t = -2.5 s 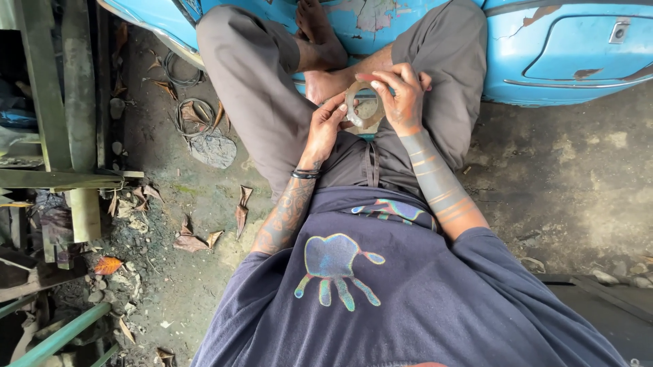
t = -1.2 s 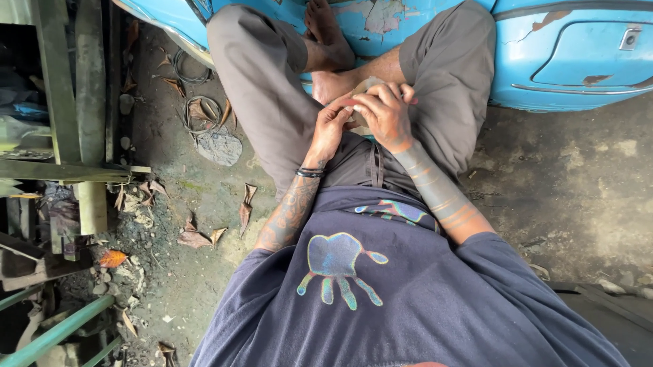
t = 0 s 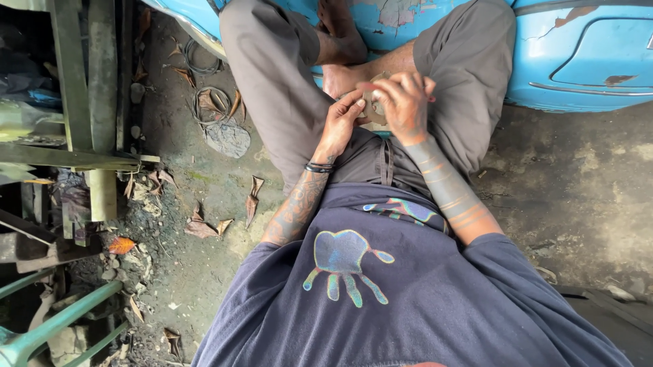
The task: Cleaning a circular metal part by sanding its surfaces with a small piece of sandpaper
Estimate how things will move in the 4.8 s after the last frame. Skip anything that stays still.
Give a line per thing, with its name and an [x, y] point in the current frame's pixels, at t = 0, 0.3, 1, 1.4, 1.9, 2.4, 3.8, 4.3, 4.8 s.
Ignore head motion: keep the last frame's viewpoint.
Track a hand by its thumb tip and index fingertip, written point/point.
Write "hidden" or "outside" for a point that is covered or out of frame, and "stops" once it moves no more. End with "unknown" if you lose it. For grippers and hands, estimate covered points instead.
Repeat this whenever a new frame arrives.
flat metal ring plate: [375, 104] [374, 100] [374, 101] [374, 101] [380, 98] [371, 81] [339, 104] [350, 109] [353, 100]
small red-handled brush: [393, 92] [388, 98] [393, 98] [393, 100] [411, 88] [420, 66] [405, 129] [391, 136] [424, 102]
left hand: [361, 103]/[366, 93] [362, 102]/[370, 95] [359, 102]/[364, 89] [358, 102]/[365, 88] [360, 102]/[366, 87] [347, 98]/[349, 81] [295, 90]/[344, 63] [308, 103]/[359, 72] [312, 91]/[365, 63]
right hand: [370, 90]/[371, 84] [365, 99]/[366, 91] [373, 92]/[374, 85] [374, 99]/[375, 89] [393, 81]/[394, 71] [422, 73]/[423, 67] [383, 146]/[396, 106] [352, 156]/[375, 141] [374, 111]/[403, 112]

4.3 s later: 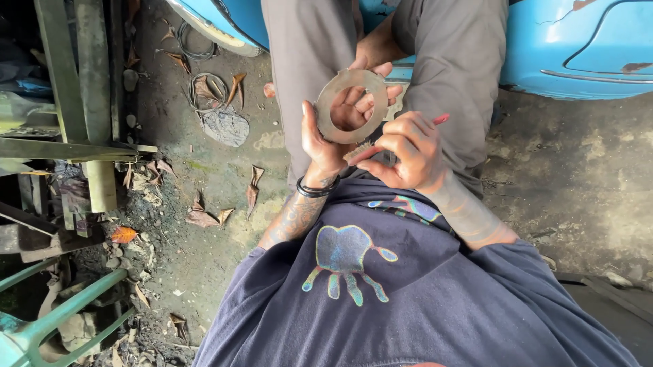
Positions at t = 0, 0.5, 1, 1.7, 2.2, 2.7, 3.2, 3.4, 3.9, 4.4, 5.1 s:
flat metal ring plate: [351, 106] [354, 96] [362, 79] [358, 43] outside outside [355, 2] outside [362, 7] [360, 20] [356, 19]
small red-handled brush: [396, 138] [432, 100] [433, 106] [453, 49] outside outside outside outside [428, 27] [438, 19] [410, 22]
left hand: [305, 102]/[360, 62] [309, 89]/[366, 53] [313, 64]/[386, 47] [309, 25]/[376, 15] outside outside outside outside outside [307, 1]/[347, 9] outside
right hand: [354, 159]/[379, 143] [377, 110]/[409, 110] [366, 116]/[401, 110] [378, 84]/[416, 60] outside [371, 17]/[395, 7] [365, 4]/[392, 2] outside [379, 37]/[399, 31] [387, 23]/[411, 24] [360, 33]/[383, 32]

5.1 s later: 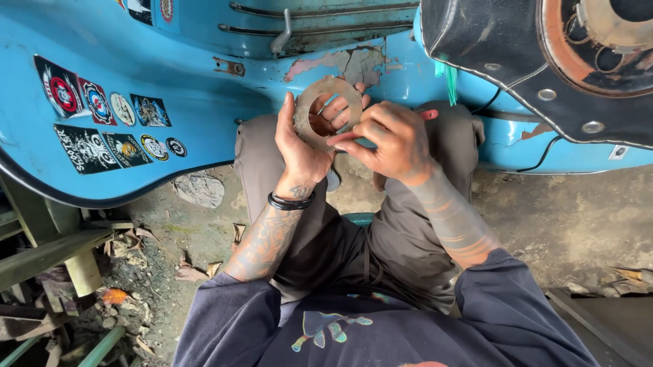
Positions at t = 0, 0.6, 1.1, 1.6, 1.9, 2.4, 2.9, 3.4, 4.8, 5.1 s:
flat metal ring plate: [329, 113] [327, 86] [299, 77] [310, 83] [311, 82] [314, 89] [327, 91] [339, 96] stops
small red-handled brush: [380, 127] [382, 95] [369, 86] [374, 93] [375, 93] [369, 102] [366, 88] [369, 79] [367, 81] [360, 88]
left hand: [281, 92]/[326, 94] [283, 67]/[322, 70] [254, 68]/[294, 53] [266, 75]/[309, 63] [267, 73]/[313, 45] [268, 76]/[307, 70] [280, 71]/[324, 60] [299, 78]/[337, 68] [302, 75]/[337, 74] [295, 82]/[335, 68]
right hand: [335, 139]/[356, 136] [325, 114]/[359, 107] [327, 95]/[351, 94] [337, 98]/[353, 94] [346, 95]/[354, 89] [342, 102]/[351, 96] [354, 87]/[360, 82] [363, 76]/[365, 69] [358, 78]/[362, 76] [355, 85]/[357, 83]

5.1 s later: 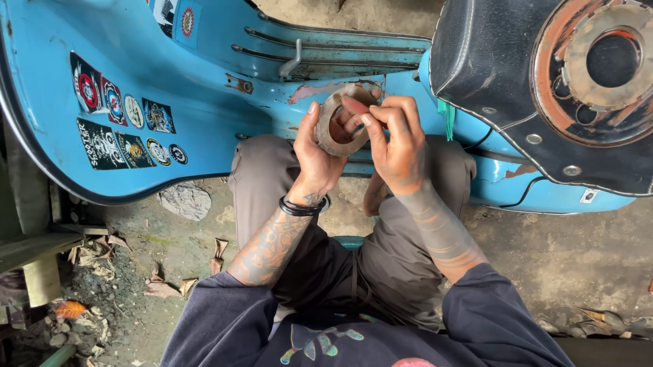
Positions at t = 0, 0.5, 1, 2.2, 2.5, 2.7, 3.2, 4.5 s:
flat metal ring plate: [346, 120] [343, 119] [335, 115] [312, 114] [342, 123] [346, 118] [351, 134] [353, 181]
small red-handled brush: [370, 114] [377, 113] [378, 107] [358, 143] [365, 137] [361, 134] [375, 117] [408, 162]
left hand: [309, 102]/[347, 93] [304, 102]/[341, 89] [287, 99]/[340, 85] [272, 109]/[311, 74] [301, 113]/[341, 105] [318, 109]/[357, 106] [323, 106]/[362, 113] [330, 149]/[367, 157]
right hand: [366, 111]/[368, 109] [369, 110]/[373, 110] [378, 106]/[381, 104] [346, 143]/[350, 139] [346, 136]/[350, 132] [345, 133]/[350, 127] [370, 113]/[373, 114] [403, 167]/[408, 158]

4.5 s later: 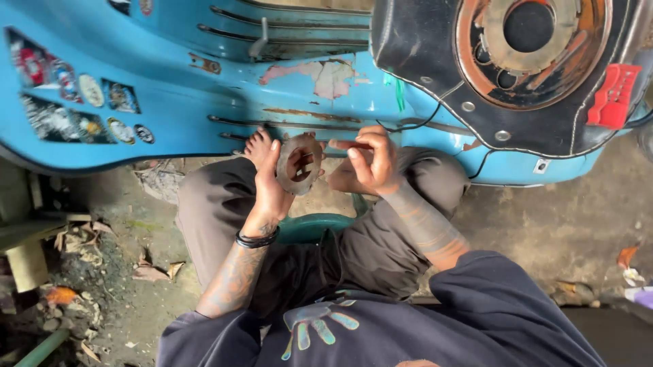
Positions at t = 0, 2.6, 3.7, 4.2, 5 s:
flat metal ring plate: [300, 163] [325, 237] [317, 209] [313, 211] [291, 167]
small red-handled brush: [356, 145] hidden hidden hidden [299, 160]
left hand: [272, 132]/[316, 141] [312, 205]/[335, 228] [282, 189]/[324, 188] [275, 190]/[321, 190] [257, 146]/[293, 139]

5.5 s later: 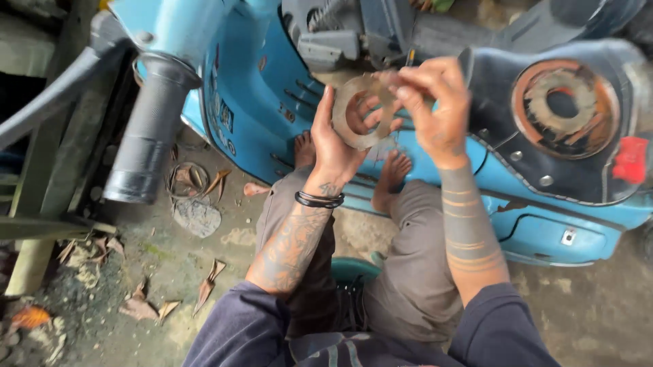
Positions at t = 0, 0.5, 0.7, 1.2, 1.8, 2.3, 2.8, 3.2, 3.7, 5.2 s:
flat metal ring plate: [363, 111] [384, 101] [380, 99] [383, 116] [391, 116] [380, 105] [382, 101] [380, 107] [379, 106] [387, 108]
small red-handled brush: [406, 85] [403, 67] [432, 69] [402, 90] [451, 66] [426, 63] [434, 54] [424, 68] [427, 65] [449, 51]
left hand: [326, 94]/[369, 86] [347, 77]/[391, 66] [336, 79]/[385, 70] [344, 86]/[381, 90] [350, 83]/[393, 85] [339, 73]/[381, 72] [340, 75]/[385, 73] [343, 74]/[386, 68] [339, 77]/[381, 76] [345, 76]/[389, 79]
right hand: [398, 93]/[402, 76] [394, 77]/[395, 59] [386, 72]/[386, 64] [387, 102]/[375, 91] [412, 87]/[407, 64] [390, 80]/[381, 66] [397, 75]/[390, 61] [393, 83]/[385, 68] [389, 86]/[380, 73] [405, 73]/[397, 59]

